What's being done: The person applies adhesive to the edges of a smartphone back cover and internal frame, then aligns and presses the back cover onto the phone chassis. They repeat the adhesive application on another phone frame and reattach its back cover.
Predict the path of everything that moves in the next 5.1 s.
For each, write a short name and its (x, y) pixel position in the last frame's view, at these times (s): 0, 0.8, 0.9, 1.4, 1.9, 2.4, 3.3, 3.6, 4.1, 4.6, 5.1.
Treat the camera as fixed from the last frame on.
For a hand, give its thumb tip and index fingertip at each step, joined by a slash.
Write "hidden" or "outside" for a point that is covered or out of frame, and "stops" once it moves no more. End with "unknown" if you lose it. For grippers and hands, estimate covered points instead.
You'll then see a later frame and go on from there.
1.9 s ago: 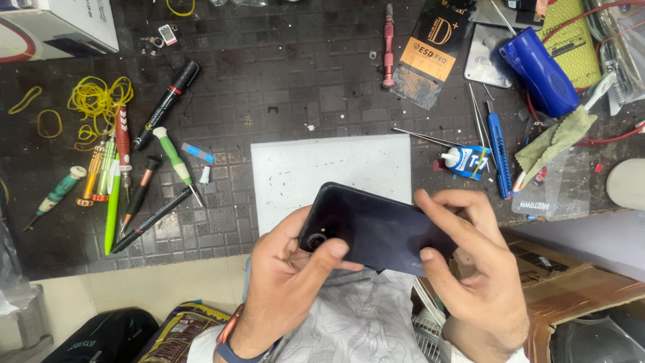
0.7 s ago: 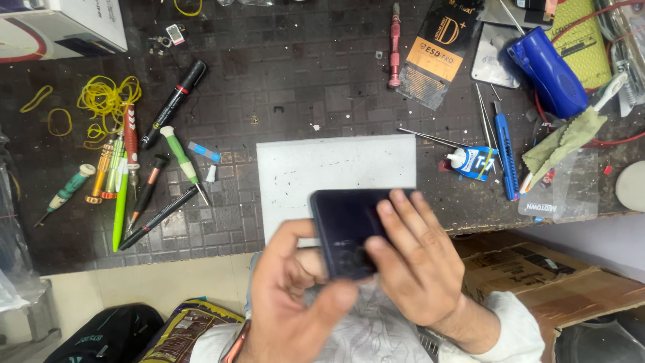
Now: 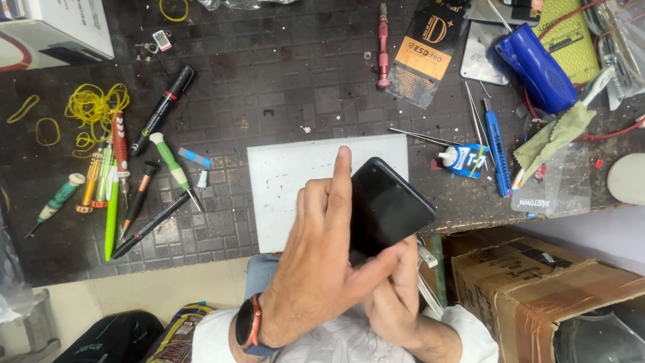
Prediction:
dark blue smartphone body: (381, 212) (346, 193) (349, 193) (333, 194) stops
green-backed phone screen panel: (383, 207) (351, 190) (352, 189) (349, 186) (348, 186) (352, 188) (334, 201) (286, 233) (260, 237) (333, 185) (344, 173)
left hand: (397, 253)/(339, 148) (361, 222)/(359, 147) (362, 218)/(360, 146) (361, 220)/(357, 153) (359, 220)/(357, 155) (362, 222)/(359, 156) (348, 227)/(343, 165) (331, 251)/(296, 192) (306, 248)/(273, 180) (328, 221)/(326, 152) (326, 211)/(336, 164)
right hand: (377, 261)/(387, 214) (413, 208)/(416, 193) (417, 200)/(415, 188) (405, 189)/(395, 178) (401, 187)/(394, 178) (404, 179)/(400, 182) (428, 179)/(407, 183) (400, 201)/(405, 178) (365, 227)/(378, 155) (366, 224)/(382, 157) (368, 221)/(387, 158)

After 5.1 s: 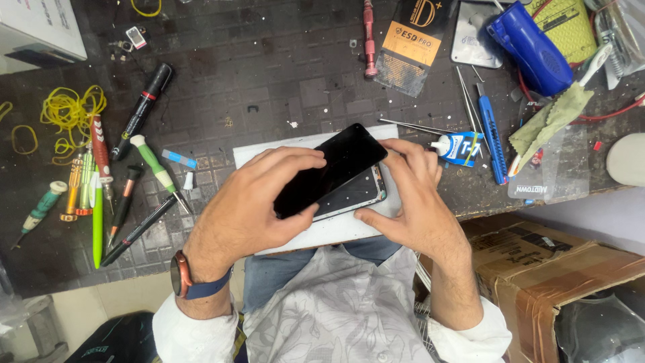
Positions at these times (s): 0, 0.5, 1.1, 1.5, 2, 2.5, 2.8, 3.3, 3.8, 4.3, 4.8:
green-backed phone screen panel: (329, 170) (316, 154) (309, 151) stops
blue and white glue tube: (458, 147) (458, 147) (458, 147) (452, 161) (460, 176) (324, 205) (304, 201) (307, 200) (309, 199) (315, 196) (324, 194)
left hand: (312, 210)/(320, 161) (287, 164)/(294, 147) (266, 162)/(279, 143) (262, 160)/(279, 144) (241, 145)/(275, 140) (220, 138)/(267, 138) (219, 139)/(268, 137) (220, 138)/(269, 136) (223, 139)/(269, 137) (256, 159)/(273, 137) (256, 158)/(273, 139)
right hand: (358, 216)/(374, 152) (361, 215)/(378, 148) (440, 165)/(472, 133) (438, 166)/(467, 149) (454, 179)/(479, 179) (326, 212)/(339, 213) (310, 209)/(317, 208) (312, 207)/(317, 206) (314, 206)/(322, 205) (317, 202)/(327, 206) (327, 203)/(337, 205)

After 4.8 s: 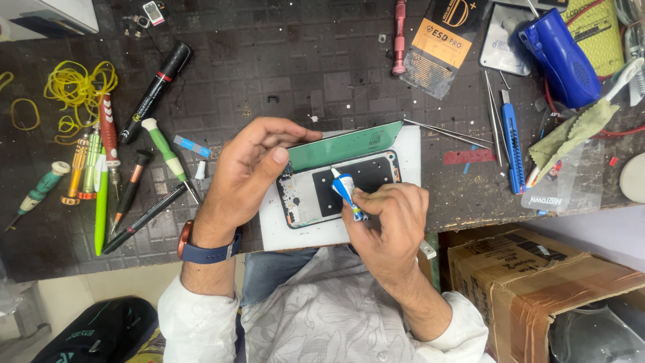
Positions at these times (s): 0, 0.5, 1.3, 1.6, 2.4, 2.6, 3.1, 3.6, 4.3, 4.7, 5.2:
blue and white glue tube: (347, 192) (359, 189) (378, 184) (384, 182) (397, 179) (398, 178) (406, 178) (409, 182) (414, 188) (370, 214) (305, 199)
left hand: (286, 151)/(302, 131) (287, 148)/(302, 131) (284, 145)/(301, 130) (283, 145)/(301, 130) (284, 141)/(303, 128) (284, 141)/(302, 128) (283, 142)/(303, 129) (284, 142)/(302, 127) (283, 141)/(301, 126) (273, 136)/(298, 126) (256, 127)/(292, 124)
right hand: (348, 201)/(360, 204) (359, 199)/(373, 203) (377, 190)/(393, 200) (382, 190)/(397, 199) (394, 185)/(412, 197) (397, 186)/(413, 198) (403, 184)/(419, 194) (408, 187)/(423, 197) (411, 194)/(428, 203) (378, 219)/(385, 212) (324, 207)/(318, 199)

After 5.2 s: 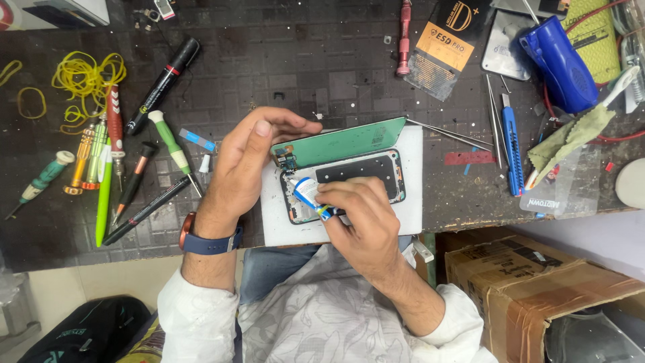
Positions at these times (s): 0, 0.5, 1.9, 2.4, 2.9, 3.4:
blue and white glue tube: (309, 196) (305, 192) (311, 204) (311, 209) (312, 213) (314, 219)
right hand: (327, 204)/(323, 196) (328, 201)/(317, 191) (344, 209)/(324, 197) (345, 212)/(323, 203) (346, 215)/(323, 206) (345, 218)/(325, 212)

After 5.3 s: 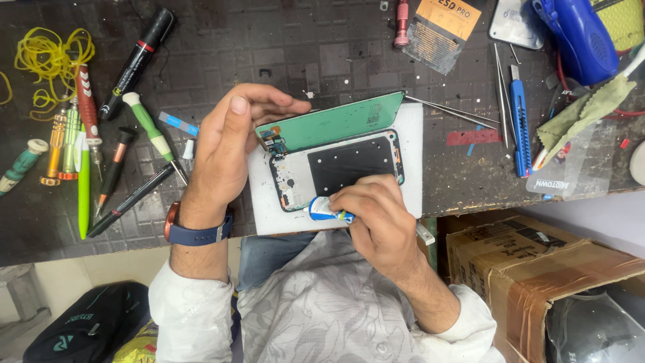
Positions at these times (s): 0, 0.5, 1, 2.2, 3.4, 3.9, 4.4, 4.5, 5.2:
blue and white glue tube: (326, 210) (337, 208) (349, 207) (372, 203) (394, 199) (402, 197) (415, 196) (419, 195) (423, 194)
right hand: (360, 207)/(338, 201) (369, 206)/(350, 201) (375, 205)/(361, 199) (390, 200)/(385, 195) (407, 195)/(408, 191) (414, 193)/(416, 189) (426, 193)/(430, 189) (428, 192)/(432, 189) (430, 192)/(436, 188)

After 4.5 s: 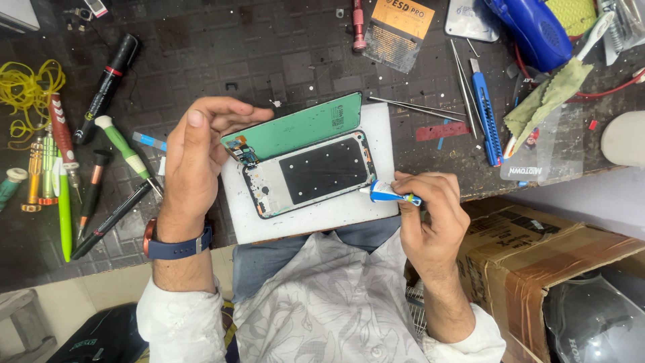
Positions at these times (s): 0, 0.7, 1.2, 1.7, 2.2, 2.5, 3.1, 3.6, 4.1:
blue and white glue tube: (389, 193) (393, 191) (399, 191) (404, 189) (411, 187) (411, 187) (409, 182) (406, 185) (306, 196)
left hand: (193, 110)/(245, 109) (194, 110)/(245, 109) (194, 111)/(245, 109) (193, 109)/(245, 108) (192, 109)/(245, 109) (191, 109)/(244, 109) (193, 111)/(245, 110) (199, 113)/(246, 113) (222, 124)/(250, 117)
right hand: (399, 189)/(401, 185) (401, 189)/(404, 184) (409, 189)/(409, 185) (414, 188)/(415, 185) (423, 188)/(423, 181) (422, 187)/(423, 180) (420, 181)/(422, 175) (409, 188)/(422, 184) (311, 209)/(319, 203)

